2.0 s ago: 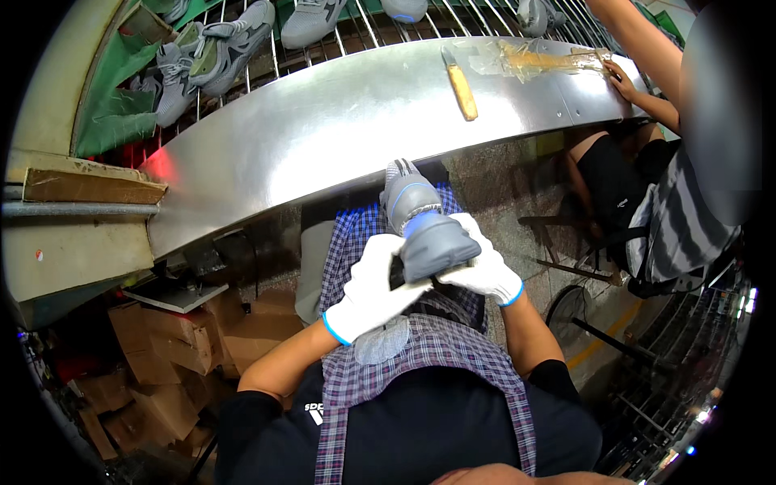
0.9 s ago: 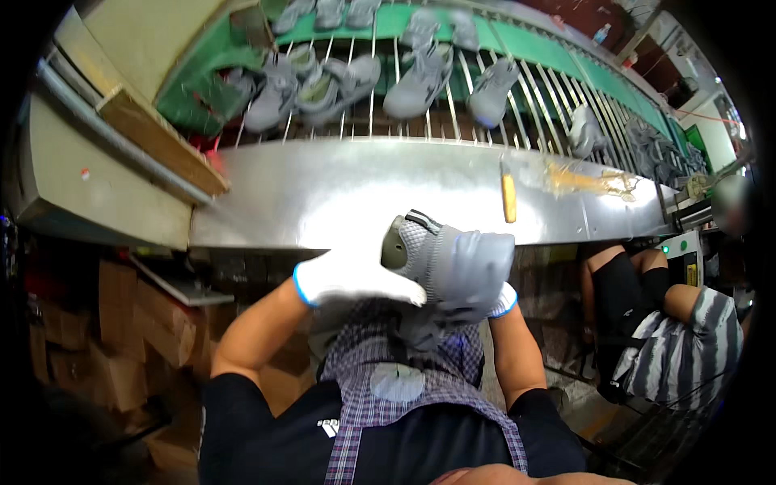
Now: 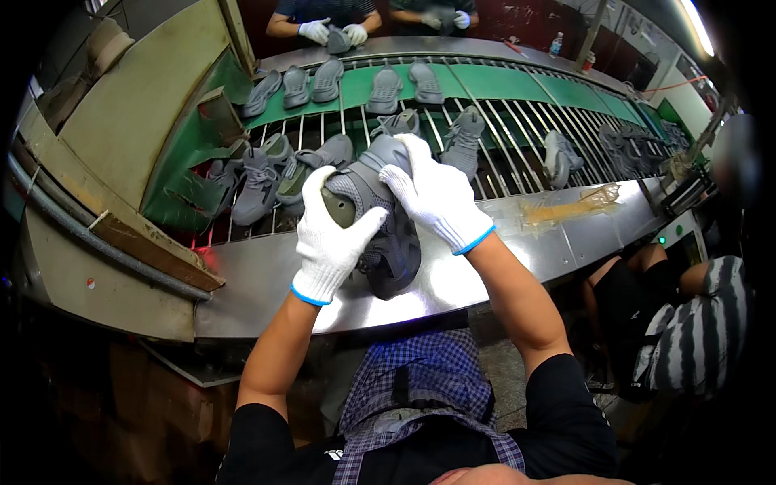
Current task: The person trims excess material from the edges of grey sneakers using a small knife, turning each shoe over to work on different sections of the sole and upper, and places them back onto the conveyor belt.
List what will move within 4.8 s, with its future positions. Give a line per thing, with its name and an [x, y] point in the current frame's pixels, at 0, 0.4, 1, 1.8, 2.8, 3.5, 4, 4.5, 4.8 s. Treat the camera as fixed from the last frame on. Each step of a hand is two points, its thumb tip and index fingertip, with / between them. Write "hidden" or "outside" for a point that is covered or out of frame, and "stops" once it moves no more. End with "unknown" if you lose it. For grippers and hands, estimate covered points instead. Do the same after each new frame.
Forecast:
grey sneaker: [376, 216] [346, 208] [444, 302] [396, 303] [522, 173] [551, 149] stops
grey sneaker upper on a last: [560, 158] [560, 158] [560, 158] [560, 158] [560, 158] [560, 158] [560, 158] [560, 158] [580, 152]
grey rubber sole: [384, 90] [384, 90] [384, 90] [384, 90] [384, 90] [396, 82] [371, 68] [251, 282] [251, 282]
grey rubber sole: [426, 82] [426, 82] [426, 82] [426, 82] [426, 82] [433, 69] [429, 80] [355, 249] [355, 249]
left hand: [377, 212]/[329, 167] [342, 194]/[293, 169] [470, 355]/[471, 318] [417, 368]/[438, 354] [314, 257]/[300, 220] [385, 112]/[384, 84] [374, 99]/[364, 76] [287, 344]/[259, 315] [367, 332]/[342, 301]
right hand: [384, 175]/[404, 142] [391, 276]/[397, 254] [502, 315]/[506, 276] [440, 308]/[442, 308] [561, 193]/[534, 186] [436, 96]/[434, 80] [411, 97]/[414, 67] [453, 229]/[455, 193] [571, 177]/[584, 170]

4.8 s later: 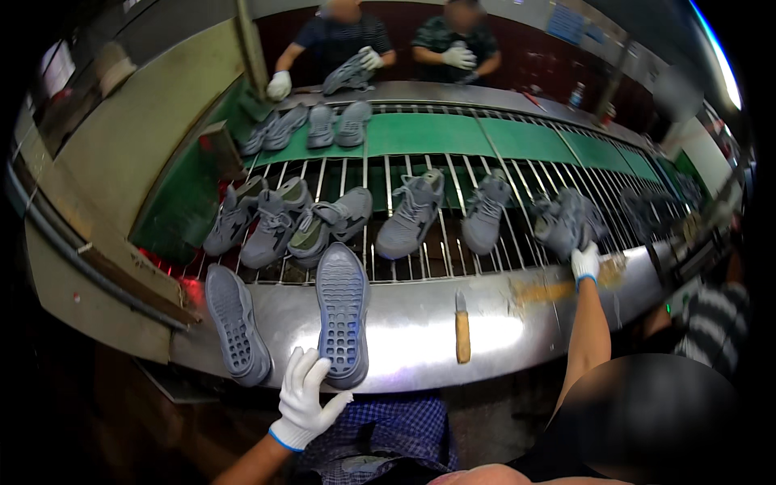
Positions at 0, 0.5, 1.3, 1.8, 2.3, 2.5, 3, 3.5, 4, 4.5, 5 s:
grey sneaker upper on a last: [589, 223] [610, 230] [452, 422] [429, 417] [421, 449] [417, 448] [420, 445] [438, 437] [452, 440] [450, 440] [411, 428]
grey rubber sole: [342, 314] [341, 310] [339, 325] [359, 306] [385, 421] [391, 424] [397, 412] [405, 403] [420, 421] [428, 413] [372, 413]
left hand: [344, 394]/[321, 362] [341, 374]/[317, 338] [385, 431]/[383, 417] [358, 259]/[355, 249] [389, 405]/[406, 382] [392, 396]/[409, 378] [390, 398]/[409, 384] [398, 429]/[403, 372] [416, 430]/[433, 395] [412, 445]/[430, 421] [413, 362]/[436, 359]
right hand: [577, 249]/[591, 241] [619, 252]/[610, 254] [497, 409]/[432, 403] [461, 399]/[417, 393] [445, 430]/[409, 422] [442, 429]/[408, 425] [441, 427]/[407, 424] [464, 422]/[425, 418] [484, 421]/[440, 413] [481, 421]/[443, 409] [438, 403]/[401, 395]

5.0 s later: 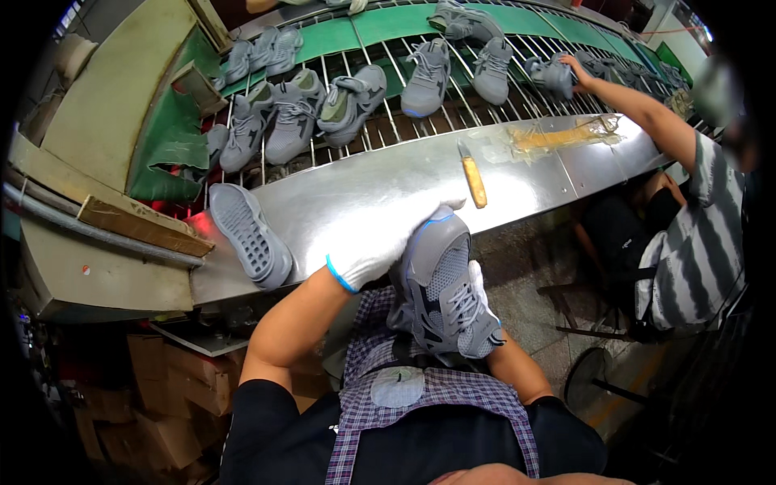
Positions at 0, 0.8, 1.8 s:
grey sneaker upper on a last: [446, 289] [400, 304] [398, 307]
grey rubber sole: [404, 279] [446, 302] [442, 292]
left hand: [431, 204]/[452, 203] [362, 217]/[372, 211] [401, 221]/[396, 227]
right hand: [465, 259]/[427, 259] [421, 252]/[416, 223] [345, 397]/[306, 364]

